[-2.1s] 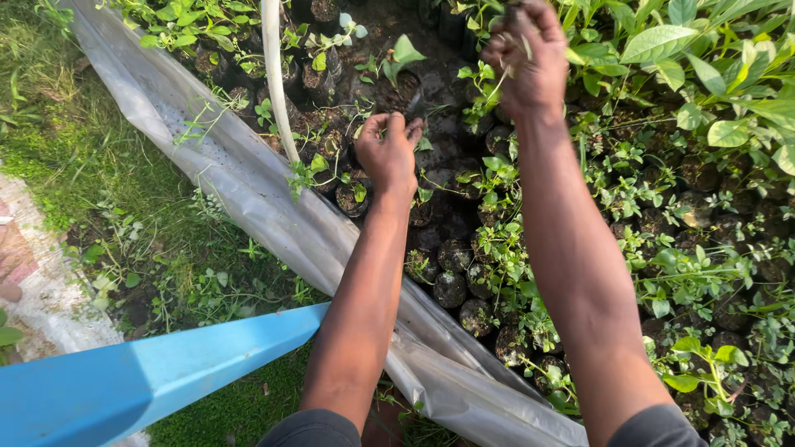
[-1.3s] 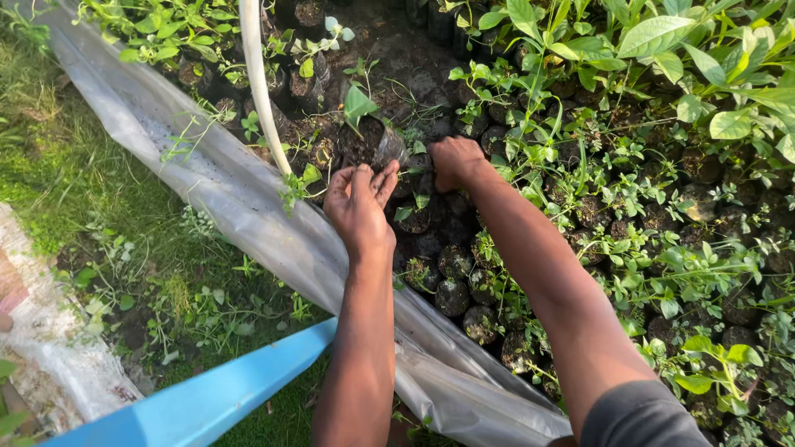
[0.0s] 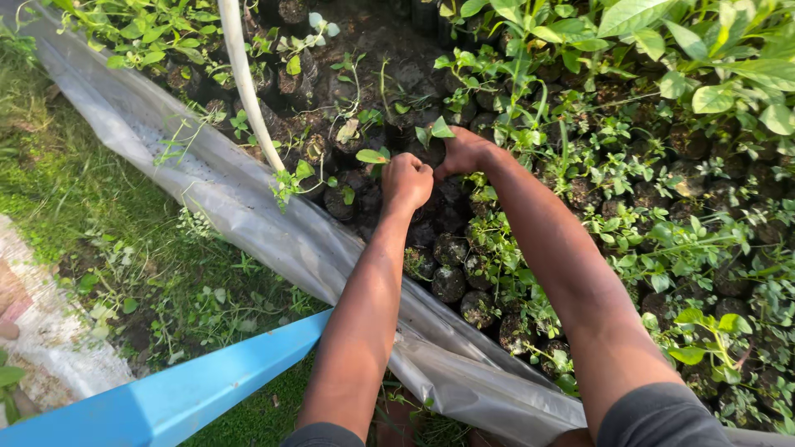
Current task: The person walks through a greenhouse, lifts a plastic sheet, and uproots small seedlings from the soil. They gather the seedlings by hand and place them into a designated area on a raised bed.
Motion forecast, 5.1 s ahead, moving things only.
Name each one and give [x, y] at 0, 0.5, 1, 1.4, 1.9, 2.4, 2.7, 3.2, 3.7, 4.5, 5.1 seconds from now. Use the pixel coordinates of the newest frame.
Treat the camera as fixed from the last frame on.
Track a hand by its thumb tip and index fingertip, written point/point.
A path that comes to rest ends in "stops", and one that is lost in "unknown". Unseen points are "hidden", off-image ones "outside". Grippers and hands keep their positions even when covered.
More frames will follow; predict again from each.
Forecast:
black seedling bag with pointed leaf: [427, 149] [425, 168] stops
pair of black seedling bags: hidden hidden hidden hidden hidden hidden hidden hidden hidden [492, 128] [517, 146]
left hand: [425, 165]/[419, 170] [392, 175]/[386, 172] [405, 186]/[399, 179] [455, 185]/[455, 178] [468, 169]/[467, 161] [481, 152]/[486, 134] [475, 148]/[487, 134] [475, 155]/[488, 133] [472, 154]/[476, 147] [467, 120]/[467, 106] [481, 127]/[479, 119]
right hand: [437, 179]/[426, 138] [442, 186]/[423, 157] [460, 162]/[432, 145] [506, 149]/[486, 131] [562, 138]/[546, 129] [558, 144]/[548, 132] [563, 150]/[553, 136] [566, 146]/[556, 136] [568, 149]/[557, 141] [549, 178]/[538, 163] [522, 225]/[512, 92]

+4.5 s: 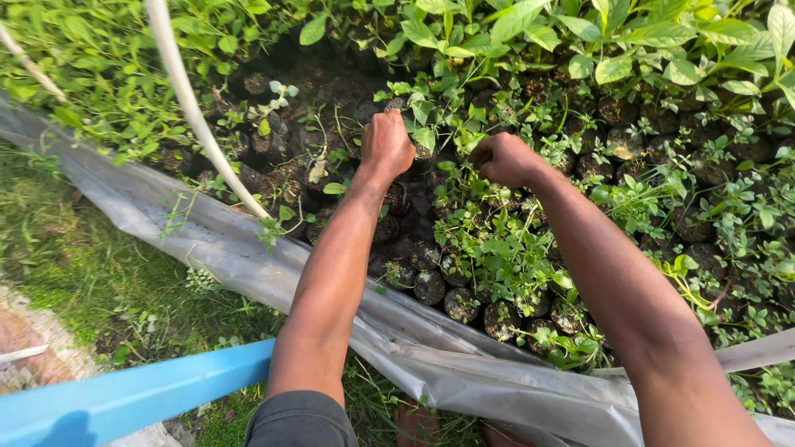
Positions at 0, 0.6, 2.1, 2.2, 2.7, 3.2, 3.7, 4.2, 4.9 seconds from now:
pair of black seedling bags: [421, 142] [407, 151] [359, 272] [364, 265] [372, 266] [404, 284] [422, 292] [423, 305] [426, 301]
long-stemmed weed: hidden [434, 75] [317, 182] [329, 173] [338, 219] [376, 145] hidden hidden hidden
left hand: [398, 140]/[396, 129] [372, 143]/[370, 138] [335, 259]/[364, 241] [338, 255]/[366, 238] [332, 259]/[373, 237] [361, 266]/[394, 242] [389, 263]/[413, 250] [391, 270]/[404, 244] [414, 278]/[430, 263]
right hand: [484, 172]/[473, 161] [429, 213]/[407, 110] [383, 275]/[367, 239] [375, 269]/[378, 254] [373, 250]/[376, 255] [391, 197]/[391, 188] [406, 257]/[401, 247] [401, 261]/[384, 255] [401, 338]/[395, 336]

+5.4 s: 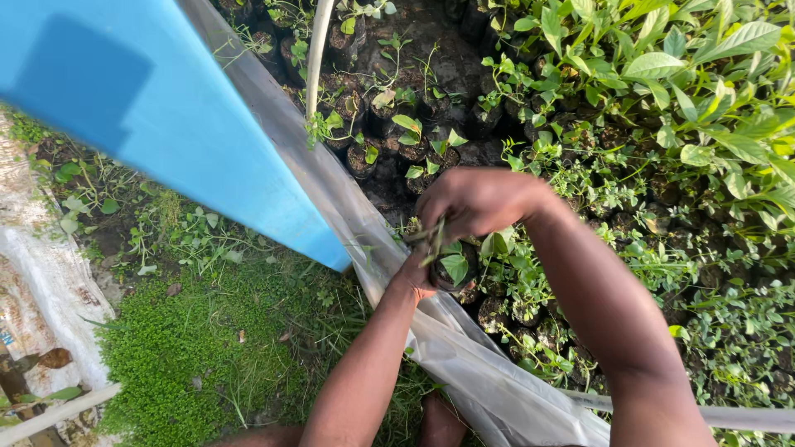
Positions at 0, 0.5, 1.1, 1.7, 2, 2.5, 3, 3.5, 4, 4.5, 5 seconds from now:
pair of black seedling bags: [455, 264] [424, 248] [410, 222] [411, 209] [416, 177] [413, 186] [411, 176] [411, 183] [408, 185] [405, 196] [407, 196]
leafy weed sprig: hidden hidden hidden hidden hidden [510, 88] [510, 88] [509, 86] [513, 79] [500, 128] [477, 172]
left hand: [432, 228]/[465, 238] [414, 223]/[448, 227] [396, 210]/[426, 184] [392, 195]/[425, 159] [391, 163]/[429, 136] [392, 174]/[428, 148] [394, 166]/[421, 139] [383, 160]/[423, 143] [378, 166]/[421, 143] [378, 185]/[410, 150] [381, 179]/[416, 156]
right hand: [446, 248]/[429, 242] outside [457, 181]/[457, 180] [485, 158]/[464, 149] [539, 139]/[527, 137] [596, 84]/[591, 74] [507, 120]/[509, 128] [512, 117]/[518, 127] [539, 99]/[544, 112] [521, 115]/[521, 125] [490, 143]/[494, 143]

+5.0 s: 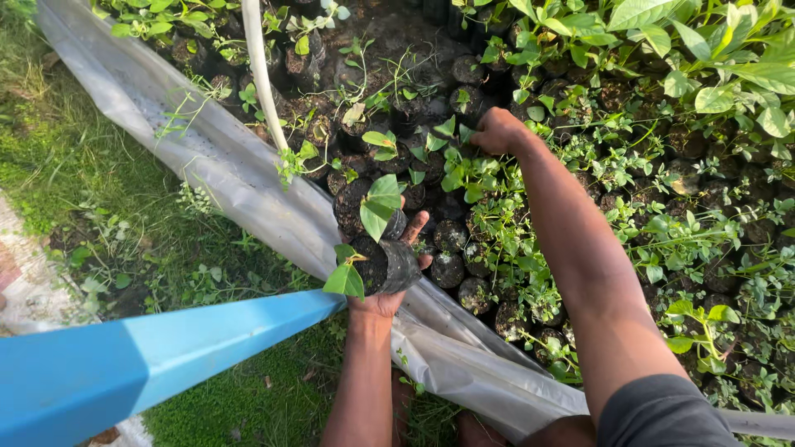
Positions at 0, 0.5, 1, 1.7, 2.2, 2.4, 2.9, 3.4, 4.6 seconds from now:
pair of black seedling bags: [376, 241] [382, 234] [375, 231] [376, 233] [375, 197] [373, 179] [370, 176] [356, 189] [354, 192]
pale-leaved weed clump: hidden hidden [463, 181] [456, 175] [467, 170] [470, 181] [473, 159] hidden hidden
left hand: [343, 231]/[378, 194] [352, 230]/[386, 199] [342, 229]/[374, 198] [344, 232]/[380, 200] [341, 192]/[380, 161] [338, 177]/[383, 146] [336, 173]/[375, 143] [320, 185]/[361, 151] [317, 188]/[350, 152]
right hand: [474, 139]/[480, 137] [488, 135]/[498, 133] [461, 148]/[465, 142] [464, 137]/[472, 144] [463, 147]/[477, 137] [454, 161]/[466, 155] [481, 123]/[482, 126] unknown

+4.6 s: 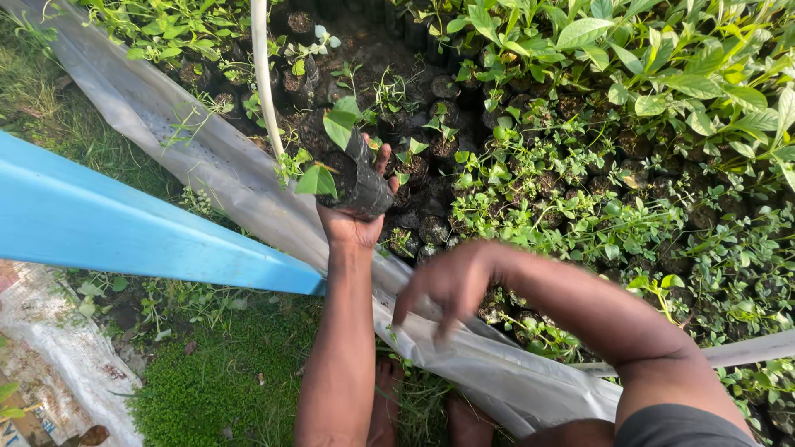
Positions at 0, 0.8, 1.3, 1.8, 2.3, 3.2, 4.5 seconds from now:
pair of black seedling bags: [352, 174] [375, 198] [389, 208] [390, 228] [388, 254] [398, 294] [388, 285]
black seedling bag with green leaves: [443, 145] [447, 155] [449, 139] [435, 197] [433, 224] [445, 261] [436, 248]
left hand: [320, 170]/[348, 140] [351, 192]/[376, 175] [359, 202]/[397, 176] [360, 223]/[399, 199] [378, 248]/[404, 225] [388, 272]/[411, 251] [377, 259]/[393, 234]
right hand: [449, 329]/[406, 320] [453, 155]/[459, 162] [478, 127]/[472, 142] [455, 185]/[456, 194] [449, 213]/[455, 214] [411, 190]/[422, 187] [399, 183]/[399, 178]

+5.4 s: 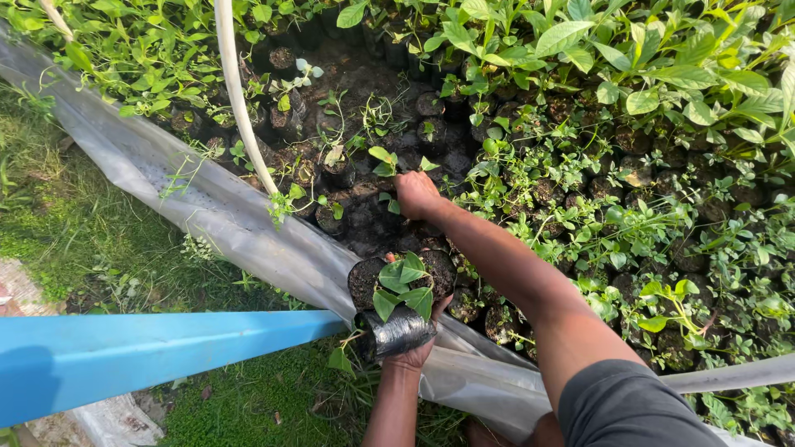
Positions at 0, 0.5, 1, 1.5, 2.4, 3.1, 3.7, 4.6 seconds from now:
black seedling bag with pointed leaf: [422, 176] [460, 151] [597, 210] [583, 232] hidden hidden hidden hidden
pair of black seedling bags: [388, 313] [405, 290] [409, 202] [421, 156] hidden hidden hidden hidden
black seedling bag with green leaves: [432, 271] [459, 253] [468, 162] [486, 119] hidden hidden hidden hidden
black seedling bag with yellowish leaf: [393, 175] [466, 111] [637, 155] [638, 167] hidden hidden hidden hidden
left hand: [380, 290]/[388, 260] [396, 275]/[424, 249] [397, 191]/[429, 165] [409, 142]/[443, 121] unknown
right hand: [404, 199]/[403, 192] [489, 136]/[484, 124] [643, 194]/[641, 184] [623, 248]/[631, 239] unknown

